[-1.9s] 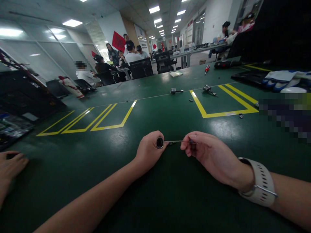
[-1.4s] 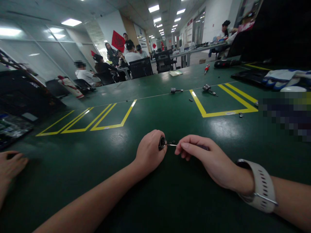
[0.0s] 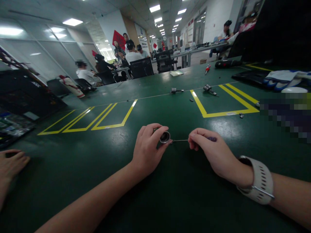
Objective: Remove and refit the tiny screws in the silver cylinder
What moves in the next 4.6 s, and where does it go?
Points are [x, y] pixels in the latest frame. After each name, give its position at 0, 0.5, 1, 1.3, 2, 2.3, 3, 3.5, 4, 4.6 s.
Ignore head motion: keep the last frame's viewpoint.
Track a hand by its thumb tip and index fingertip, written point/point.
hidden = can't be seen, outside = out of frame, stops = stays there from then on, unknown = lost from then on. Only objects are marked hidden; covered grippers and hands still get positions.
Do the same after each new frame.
silver cylinder: [164, 137] [174, 157] [163, 155] [164, 159] [162, 165] [161, 165] [155, 159] [157, 157] [159, 154] [158, 160]
purple-handled screwdriver: [195, 140] [205, 137] [203, 142] [209, 171] [205, 205] [207, 205] [194, 138] [198, 143] [208, 157] [197, 185]
tiny screw: hidden [191, 153] [172, 154] hidden hidden hidden hidden hidden hidden hidden
tiny screw: hidden hidden hidden hidden hidden hidden [168, 144] [178, 151] [165, 148] hidden
left hand: [166, 140]/[167, 130] [170, 164]/[174, 146] [163, 161]/[163, 144] [164, 165]/[165, 148] [166, 163]/[162, 157] [164, 163]/[161, 158] [160, 154]/[157, 149] [161, 156]/[160, 148] [162, 155]/[161, 143] [164, 157]/[162, 149]
right hand: [189, 135]/[189, 145] [193, 129]/[201, 142] [200, 125]/[207, 146] [193, 158]/[201, 183] [188, 194]/[190, 217] [187, 191]/[190, 215] [188, 128]/[189, 141] [185, 138]/[192, 152] [198, 148]/[198, 166] [185, 178]/[185, 198]

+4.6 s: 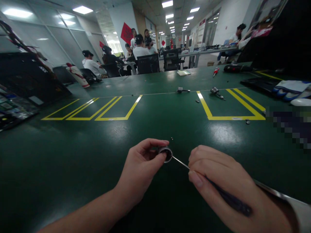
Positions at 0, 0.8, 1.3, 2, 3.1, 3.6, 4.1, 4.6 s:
silver cylinder: [165, 155] [166, 157] [164, 152] [164, 150] [163, 148] [164, 145] [166, 151] [166, 154]
purple-handled screwdriver: [207, 182] [199, 196] [200, 137] [193, 145] [199, 157] [210, 155] [201, 173] [200, 185]
tiny screw: [172, 138] [172, 138] [172, 138] hidden [175, 156] [173, 143] hidden hidden
left hand: [171, 152]/[169, 144] [172, 154]/[171, 147] [168, 150]/[168, 143] [169, 150]/[167, 141] [168, 147]/[163, 140] [166, 146]/[165, 137] [168, 150]/[170, 141] [168, 151]/[171, 144]
right hand: [195, 174]/[194, 193] [186, 190]/[184, 204] [195, 130]/[192, 140] [186, 141]/[186, 152] [185, 151]/[192, 167] [199, 148]/[199, 164] [190, 170]/[187, 181] [189, 182]/[185, 192]

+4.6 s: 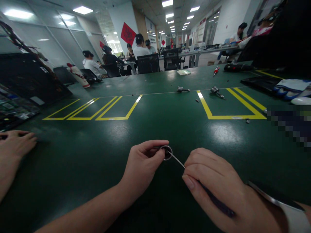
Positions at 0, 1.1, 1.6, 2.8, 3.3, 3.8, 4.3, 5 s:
silver cylinder: [166, 153] [168, 141] [164, 141] [165, 146] [166, 145] [164, 143] [165, 145] [165, 146]
purple-handled screwdriver: [200, 183] [202, 143] [200, 149] [193, 146] [197, 149] [193, 145] stops
left hand: [168, 150]/[171, 143] [172, 145]/[167, 136] [172, 142]/[168, 142] [173, 143]/[169, 148] stops
right hand: [189, 180]/[184, 190] [201, 129]/[205, 143] [190, 147]/[190, 153] [190, 142]/[188, 149] [188, 145]/[185, 152] [190, 139]/[188, 146] [189, 139]/[186, 148] [188, 141]/[184, 149]

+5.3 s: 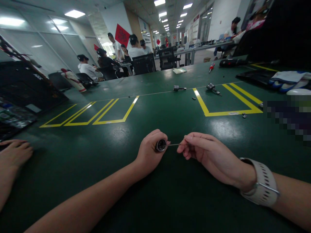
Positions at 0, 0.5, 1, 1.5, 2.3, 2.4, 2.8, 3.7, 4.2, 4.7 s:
silver cylinder: [161, 146] [160, 143] [163, 146] [167, 150] [166, 152] [166, 151] [166, 153] [165, 150] [167, 153] [165, 150]
purple-handled screwdriver: [188, 144] [196, 145] [196, 145] [205, 141] [195, 153] [194, 149] [197, 156] [191, 147] [195, 152] [195, 151]
tiny screw: hidden [168, 152] [173, 149] [177, 146] stops
left hand: [168, 142]/[165, 147] [165, 142]/[164, 145] [174, 146]/[170, 147] [175, 151]/[171, 152] [172, 149]/[170, 153] [171, 148]/[169, 152] [170, 148]/[169, 153] [171, 147]/[169, 151] [166, 149]/[169, 152] [167, 147]/[168, 151]
right hand: [185, 137]/[182, 145] [190, 136]/[193, 149] [186, 139]/[187, 152] [200, 127]/[203, 142] [186, 148]/[187, 162] [188, 144]/[188, 158] [186, 149]/[185, 163] [188, 138]/[186, 149] [186, 146]/[184, 158] [187, 144]/[184, 156]

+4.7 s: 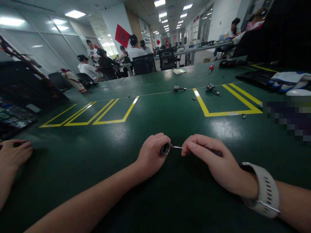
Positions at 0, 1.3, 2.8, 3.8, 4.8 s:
silver cylinder: [165, 150] [166, 153] [165, 151] [164, 148] [160, 142]
purple-handled screwdriver: [195, 151] [191, 147] [195, 152] [189, 142] [194, 140]
left hand: [167, 147]/[168, 151] [165, 150]/[169, 153] [167, 149]/[168, 152] [164, 145]/[167, 149] [167, 141]/[166, 142]
right hand: [187, 143]/[184, 156] [187, 138]/[185, 150] [185, 144]/[181, 156] [182, 137]/[178, 146] [187, 133]/[187, 144]

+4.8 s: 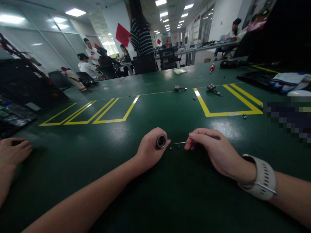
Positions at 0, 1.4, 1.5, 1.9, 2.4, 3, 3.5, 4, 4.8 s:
purple-handled screwdriver: [195, 140] [196, 148] [195, 148] [193, 152] [188, 144] [189, 144] [192, 146] [199, 142] [202, 138]
right hand: [188, 133]/[188, 145] [187, 142]/[181, 153] [186, 143]/[181, 152] [184, 146]/[182, 158] [187, 137]/[183, 146] [186, 135]/[183, 144] [188, 136]/[186, 148] [191, 134]/[192, 146] [195, 129]/[195, 139]

